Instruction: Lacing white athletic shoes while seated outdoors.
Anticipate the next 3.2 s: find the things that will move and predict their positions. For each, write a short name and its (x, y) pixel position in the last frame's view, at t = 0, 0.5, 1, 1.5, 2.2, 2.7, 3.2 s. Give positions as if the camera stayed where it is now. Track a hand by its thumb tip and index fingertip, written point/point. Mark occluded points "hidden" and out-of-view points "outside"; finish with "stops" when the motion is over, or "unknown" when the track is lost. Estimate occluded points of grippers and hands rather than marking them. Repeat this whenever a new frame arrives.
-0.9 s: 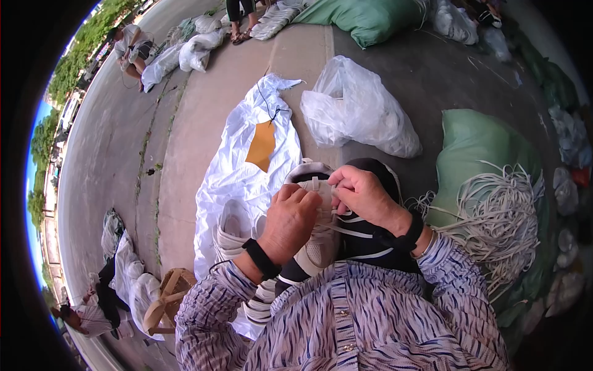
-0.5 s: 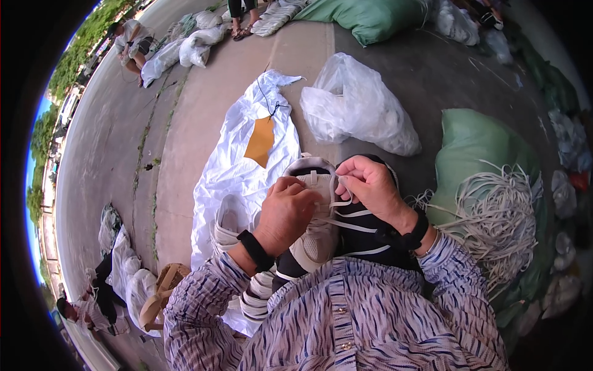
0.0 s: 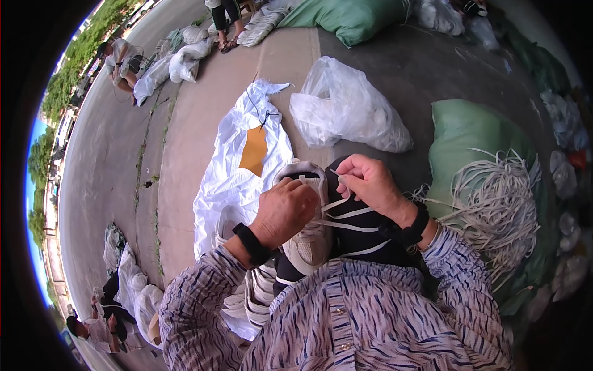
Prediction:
white shoelace: (330, 206) (315, 221) (313, 215) (310, 214) (311, 217) (307, 210) (312, 210)
left hand: (311, 211)/(312, 204) (341, 259)/(345, 253) (293, 208)/(293, 202) (294, 209)/(294, 209) (303, 222)/(304, 236) (201, 200)/(214, 193) (204, 216)/(214, 215)
right hand: (340, 178)/(337, 176) (320, 194)/(319, 193) (330, 205)/(330, 201) (319, 210)/(322, 207) (321, 219)/(333, 213) (367, 196)/(362, 208) (479, 155)/(472, 151)

